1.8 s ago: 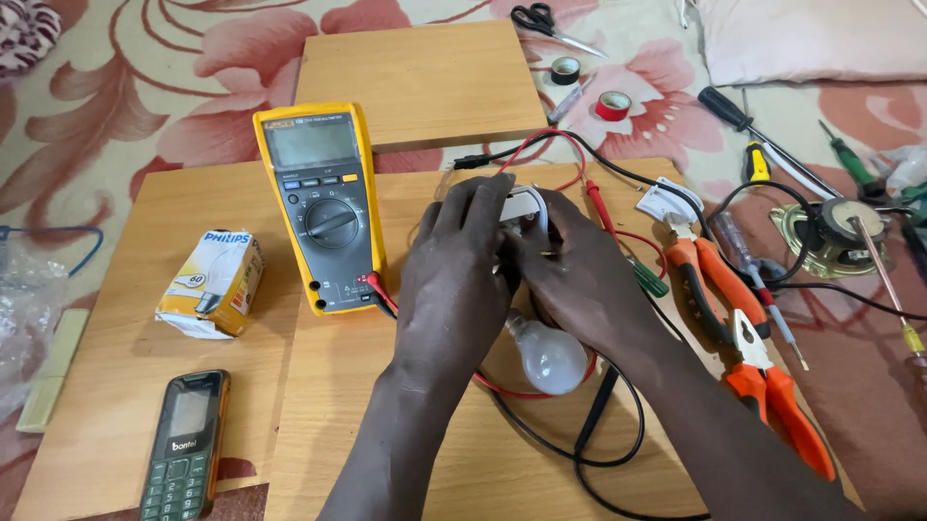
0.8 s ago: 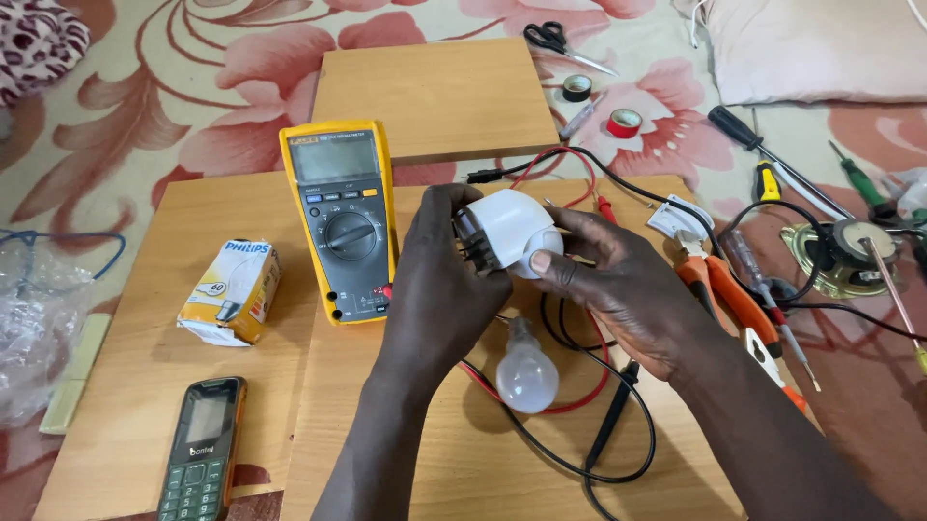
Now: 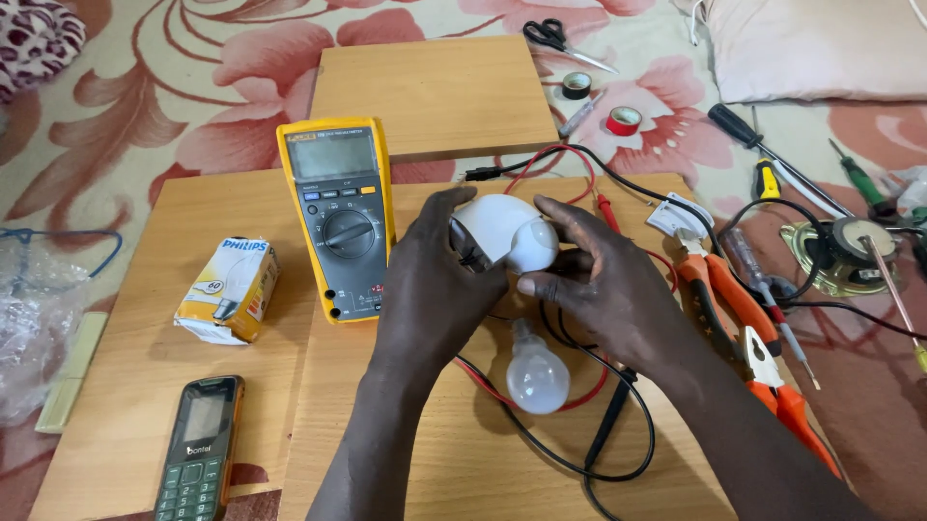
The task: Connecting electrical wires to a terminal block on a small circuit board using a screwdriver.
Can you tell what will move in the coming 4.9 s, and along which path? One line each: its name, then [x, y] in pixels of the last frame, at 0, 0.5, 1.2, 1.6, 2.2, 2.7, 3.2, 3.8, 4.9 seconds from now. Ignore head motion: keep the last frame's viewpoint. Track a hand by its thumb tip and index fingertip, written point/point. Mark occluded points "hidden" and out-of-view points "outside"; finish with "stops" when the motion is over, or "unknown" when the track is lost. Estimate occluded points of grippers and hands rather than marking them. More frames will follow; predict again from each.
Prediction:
green-handled screwdriver: hidden hidden [618, 257] [629, 244] [738, 174] [700, 206] [675, 222] [646, 240] [636, 243]
left hand: [493, 268]/[471, 195] [497, 270]/[494, 217] [502, 277]/[492, 222] [505, 273]/[499, 215] [509, 268]/[496, 210] stops
right hand: [522, 282]/[540, 197] [519, 275]/[516, 218] [636, 262]/[618, 246] [637, 269]/[628, 240] [737, 151]/[791, 121] [719, 189]/[801, 135] [688, 202]/[751, 162] [646, 226]/[701, 194] [631, 236]/[670, 197]

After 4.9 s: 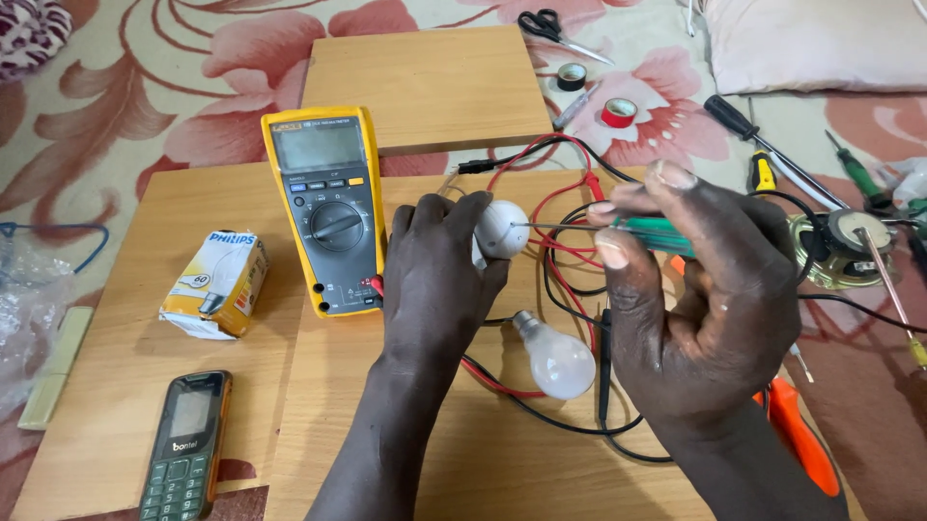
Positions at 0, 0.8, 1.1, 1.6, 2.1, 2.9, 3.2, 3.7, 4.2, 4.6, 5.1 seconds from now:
white motion sensor with terminal block: [500, 232] [499, 232] [499, 231] [499, 231] [491, 220] [486, 217] [489, 218] stops
green-handled screwdriver: [620, 227] [615, 220] [614, 228] [617, 220] [596, 233] [682, 212] [654, 221] [633, 224] [622, 226] stops
left hand: [496, 261]/[486, 201] [493, 262]/[483, 201] [493, 261]/[483, 199] [495, 259]/[482, 201] [495, 244]/[464, 204] [494, 244]/[462, 194] [498, 247]/[462, 196] [498, 244]/[466, 186] stops
right hand: [621, 225]/[661, 184] [631, 222]/[714, 143] [610, 219]/[664, 188] [649, 231]/[692, 162] [601, 243]/[649, 201] [716, 205]/[794, 167] [686, 225]/[777, 173] [665, 230]/[730, 184] [659, 239]/[711, 191] [651, 238]/[700, 186] [634, 223]/[716, 157]

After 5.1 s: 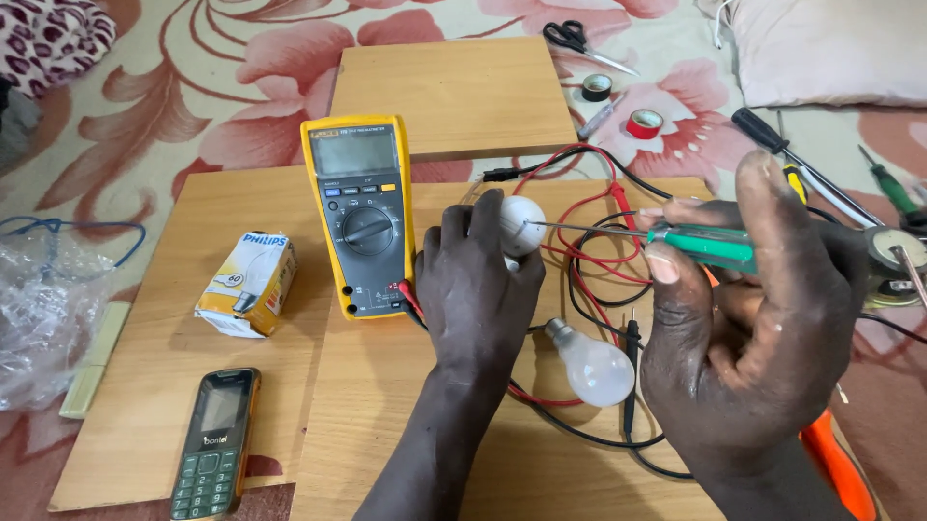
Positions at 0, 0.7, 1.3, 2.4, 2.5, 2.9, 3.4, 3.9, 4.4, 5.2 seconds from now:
green-handled screwdriver: [656, 236] [651, 239] [650, 240] [687, 237] [686, 237] [680, 237] [669, 242] [662, 242] [658, 244] [659, 255]
right hand: [671, 235]/[761, 172] [675, 248]/[767, 182] [667, 253]/[745, 185] [712, 247]/[807, 184] [707, 248]/[809, 190] [701, 246]/[790, 188] [695, 259]/[772, 189] [675, 245]/[753, 205] [688, 267]/[751, 193] [679, 271]/[725, 214]

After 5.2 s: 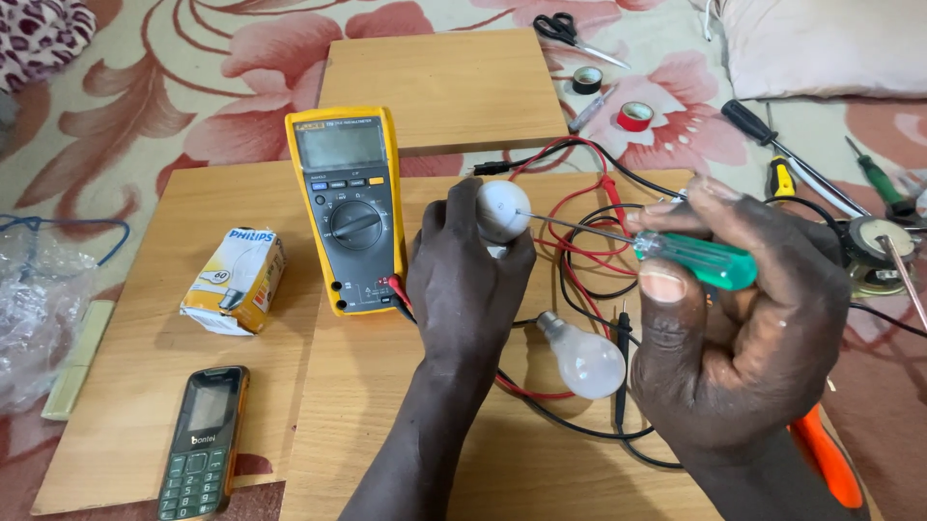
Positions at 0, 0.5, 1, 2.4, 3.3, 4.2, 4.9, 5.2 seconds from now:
white motion sensor with terminal block: [501, 214] [502, 214] [502, 215] [562, 230] [555, 227] [546, 223] stops
green-handled screwdriver: [647, 245] [705, 180] [602, 271] [700, 308] stops
left hand: [521, 238]/[480, 185] [522, 241]/[480, 187] [522, 239]/[479, 187] [537, 263]/[546, 194] [527, 260]/[523, 188] [529, 263]/[504, 179] [517, 263]/[515, 178] [532, 257]/[511, 172]
right hand: [668, 260]/[713, 202] [671, 183]/[725, 122] [585, 285]/[585, 257] [541, 263]/[555, 191] [536, 257]/[559, 193] [531, 262]/[575, 205] [533, 262]/[564, 199] [538, 255]/[573, 193]

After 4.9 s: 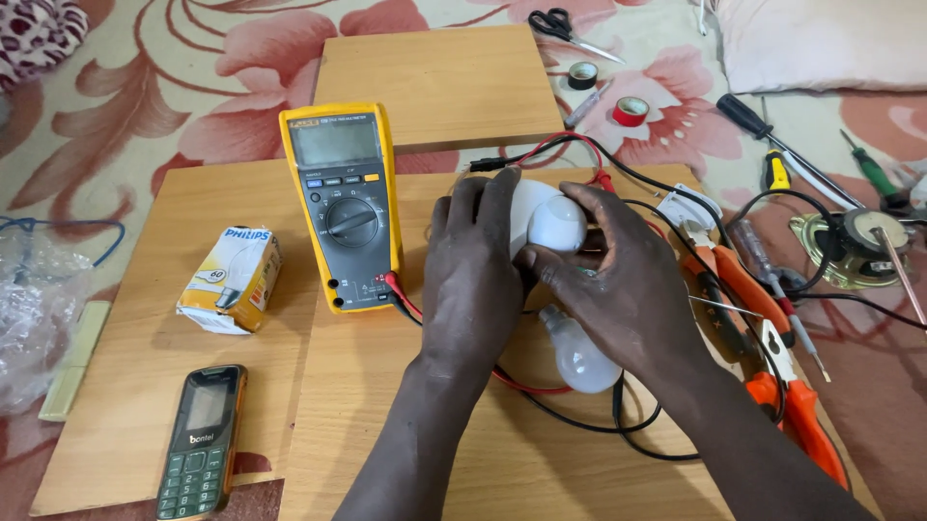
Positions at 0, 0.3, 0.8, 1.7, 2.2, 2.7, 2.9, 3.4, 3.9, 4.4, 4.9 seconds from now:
left hand: [514, 258]/[511, 173] [529, 252]/[507, 166] [528, 251]/[506, 174] [541, 244]/[534, 171] [554, 254]/[528, 169] [551, 264]/[531, 184] [555, 251]/[535, 172] [537, 223]/[513, 221] [524, 206]/[517, 212] [522, 206]/[517, 199] [534, 207]/[531, 199]
right hand: [529, 256]/[560, 193] [534, 249]/[569, 187] [543, 246]/[580, 192] [578, 226]/[563, 196] [577, 236]/[558, 212] [585, 238]/[574, 201] [590, 234]/[567, 212] [587, 239]/[582, 201] [579, 240]/[577, 197] [580, 243]/[579, 200] [572, 252]/[582, 185]

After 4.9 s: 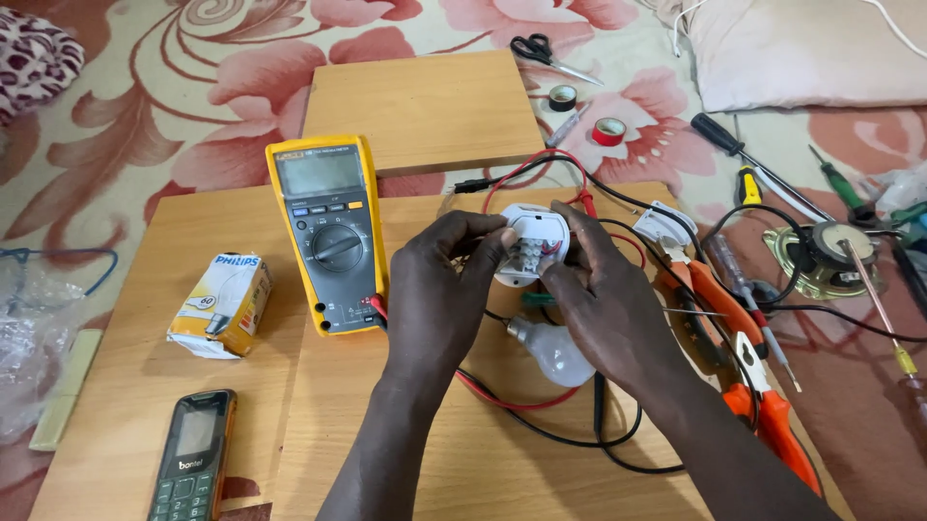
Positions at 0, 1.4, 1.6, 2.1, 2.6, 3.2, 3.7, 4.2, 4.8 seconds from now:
left hand: [509, 230]/[507, 223] [488, 239]/[502, 220] [486, 238]/[501, 218] [487, 242]/[497, 219] [488, 242]/[495, 215] [489, 243]/[495, 210] [489, 249]/[498, 209] [496, 271]/[500, 204] [507, 281]/[503, 199]
right hand: [547, 272]/[556, 207] [521, 274]/[540, 192] [520, 275]/[540, 193] [521, 279]/[535, 197] [517, 280]/[532, 197] [517, 277]/[534, 196] [522, 279]/[535, 198] [520, 276]/[532, 197] [522, 274]/[527, 195]

